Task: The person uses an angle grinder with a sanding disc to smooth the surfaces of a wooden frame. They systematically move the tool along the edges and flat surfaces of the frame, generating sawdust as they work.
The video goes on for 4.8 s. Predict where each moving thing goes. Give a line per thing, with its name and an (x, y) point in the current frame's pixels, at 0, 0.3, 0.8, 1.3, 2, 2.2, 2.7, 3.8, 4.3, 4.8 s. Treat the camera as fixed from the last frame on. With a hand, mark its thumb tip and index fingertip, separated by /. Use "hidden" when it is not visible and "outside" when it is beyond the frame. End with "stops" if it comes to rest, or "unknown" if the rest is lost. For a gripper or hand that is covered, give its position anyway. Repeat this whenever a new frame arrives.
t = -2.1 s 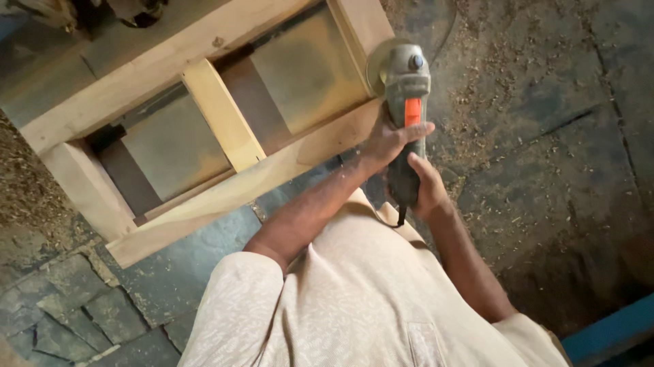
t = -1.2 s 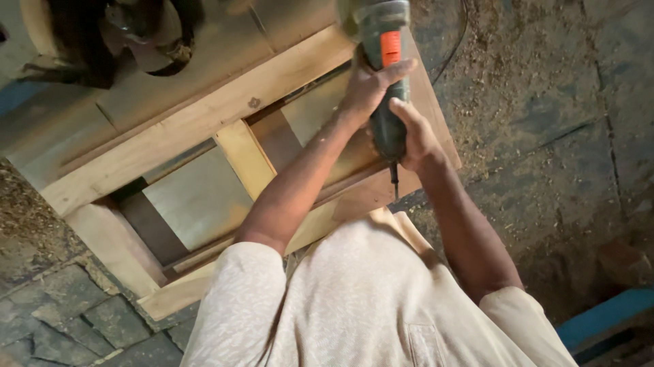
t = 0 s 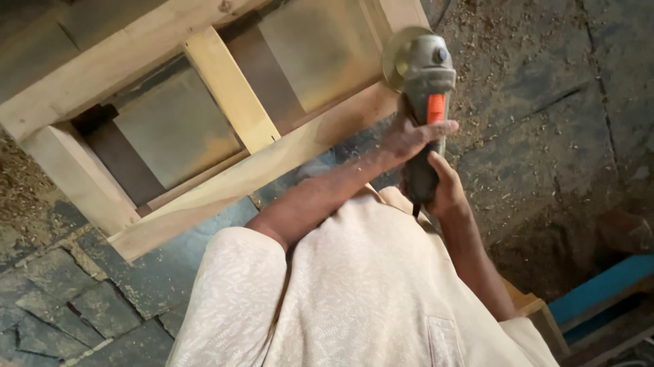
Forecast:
grey angle grinder with orange switch: (428, 106) (451, 135) (423, 42) outside (405, 45) (406, 67) (434, 123) outside (216, 59) (280, 15)
left hand: (453, 124)/(426, 90) (473, 157)/(447, 112) (449, 53)/(438, 35) outside (432, 55)/(414, 40) (433, 81)/(420, 67) (461, 143)/(433, 103) outside (236, 57)/(218, 46) (303, 12)/outside
right hand: (436, 155)/(412, 154) (449, 180)/(421, 175) (423, 96)/(401, 97) (388, 31)/(374, 38) (416, 100)/(398, 104) (416, 119)/(400, 121) (440, 171)/(419, 168) (366, 43)/(350, 55) (257, 108)/(254, 96) (310, 68)/(306, 61)

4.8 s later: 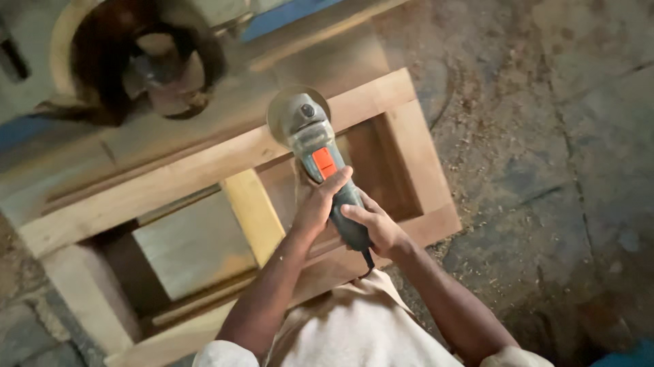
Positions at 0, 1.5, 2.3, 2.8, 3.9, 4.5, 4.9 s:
grey angle grinder with orange switch: (323, 163) (453, 213) (457, 309) (463, 210) (446, 250) (474, 315) (451, 256)
left hand: (345, 169)/(324, 150) (481, 233)/(451, 194) (485, 339)/(461, 286) (487, 231)/(462, 196) (473, 269)/(443, 228) (506, 347)/(474, 290) (483, 280)/(461, 239)
right hand: (347, 207)/(338, 191) (456, 258)/(435, 251) (451, 351)/(433, 330) (455, 251)/(436, 245) (450, 292)/(432, 279) (470, 357)/(452, 333) (453, 300)/(435, 280)

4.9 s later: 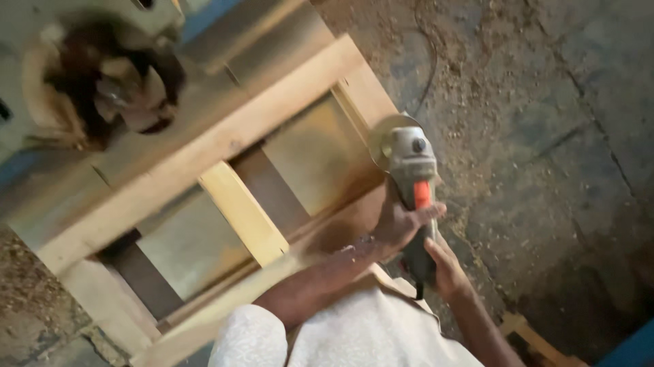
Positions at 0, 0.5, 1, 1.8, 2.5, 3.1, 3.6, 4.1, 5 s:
grey angle grinder with orange switch: (417, 194) (366, 91) (376, 121) (401, 238) (351, 250) (414, 164) (402, 47) (343, 102) (224, 161)
left hand: (441, 208)/(419, 172) (386, 98)/(374, 82) (396, 126)/(373, 99) (423, 259)/(405, 218) (373, 266)/(354, 238) (439, 174)/(415, 142) (423, 49)/(409, 42) (361, 105)/(336, 89) (224, 163)/(212, 151)
right hand: (429, 240)/(415, 225) (383, 141)/(367, 143) (394, 170)/(379, 169) (406, 288)/(395, 267) (370, 301)/(363, 280) (422, 209)/(410, 195) (420, 88)/(398, 102) (378, 141)/(364, 148) (269, 179)/(272, 187)

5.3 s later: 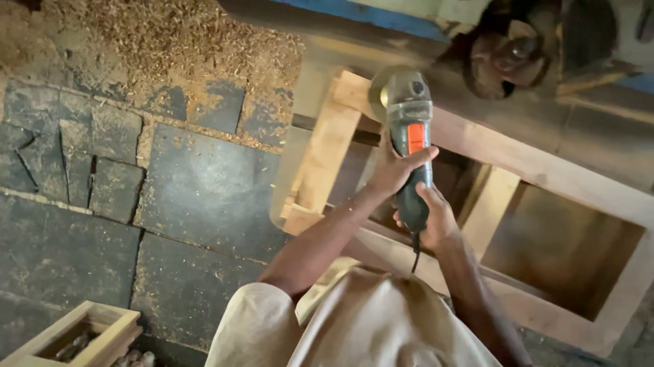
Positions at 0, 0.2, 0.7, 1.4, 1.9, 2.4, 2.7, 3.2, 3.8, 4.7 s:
grey angle grinder with orange switch: (411, 139) (376, 125) (388, 138) (565, 226) (614, 226) (500, 181) (415, 155) (367, 133) (493, 181) (610, 214)
left hand: (435, 148)/(415, 123) (395, 133)/(379, 114) (411, 150)/(396, 131) (588, 254)/(578, 233) (640, 252)/(621, 218) (527, 198)/(507, 169) (434, 166)/(415, 139) (386, 141)/(372, 118) (523, 198)/(505, 169) (640, 237)/(625, 198)
right hand: (422, 184)/(408, 185) (392, 170)/(383, 168) (400, 188)/(394, 170) (547, 273)/(526, 257) (595, 269)/(560, 255) (494, 229)/(469, 225) (426, 201)/(414, 199) (384, 178)/(378, 169) (497, 229)/(480, 220) (585, 255)/(551, 244)

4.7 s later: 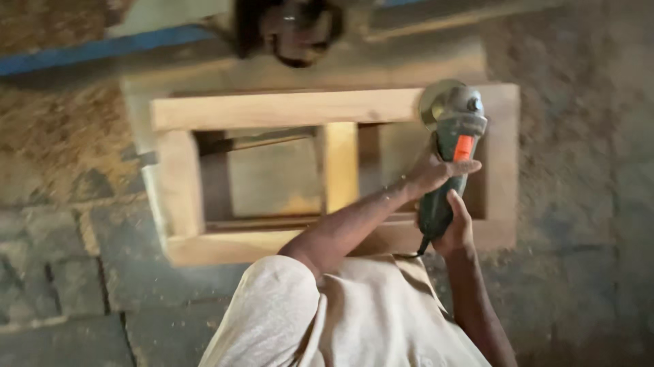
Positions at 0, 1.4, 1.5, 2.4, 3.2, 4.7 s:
grey angle grinder with orange switch: (456, 149) (217, 176) (217, 179) (220, 225) (218, 191) (299, 149)
left hand: (476, 161)/(462, 131) (223, 179)/(205, 162) (223, 181)/(206, 167) (222, 227)/(203, 214) (215, 190)/(196, 179) (312, 154)/(294, 135)
right hand: (454, 191)/(429, 192) (256, 204)/(257, 203) (255, 206)/(257, 204) (267, 243)/(263, 228) (269, 208)/(274, 206) (333, 186)/(328, 188)

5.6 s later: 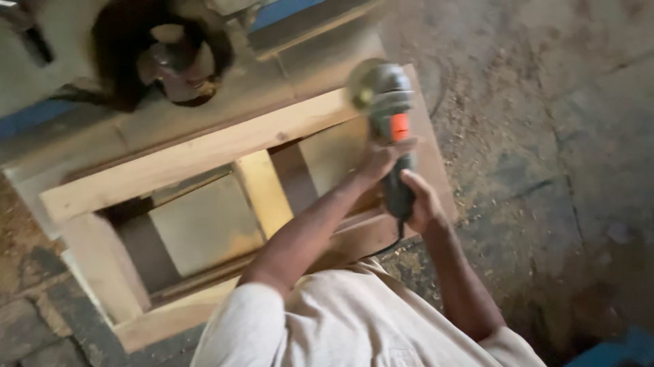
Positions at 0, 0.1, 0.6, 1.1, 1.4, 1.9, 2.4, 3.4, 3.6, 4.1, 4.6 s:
grey angle grinder with orange switch: (394, 127) (405, 125) (333, 154) (217, 203) (271, 194) (306, 233) (330, 272) (198, 214) (141, 239) (132, 240) (208, 206)
left hand: (415, 139)/(401, 119) (427, 139)/(414, 116) (351, 165)/(334, 139) (233, 212)/(218, 195) (287, 208)/(269, 187) (315, 248)/(294, 215) (340, 298)/(323, 253) (196, 229)/(197, 200) (142, 248)/(126, 231) (121, 251)/(105, 233) (205, 218)/(185, 200)
right hand: (407, 173)/(391, 175) (413, 170)/(393, 173) (352, 195)/(338, 201) (251, 240)/(247, 234) (293, 237)/(285, 238) (330, 274)/(319, 269) (346, 314)/(338, 304) (238, 244)/(237, 247) (183, 265)/(191, 263) (182, 256)/(192, 253) (256, 227)/(259, 233)

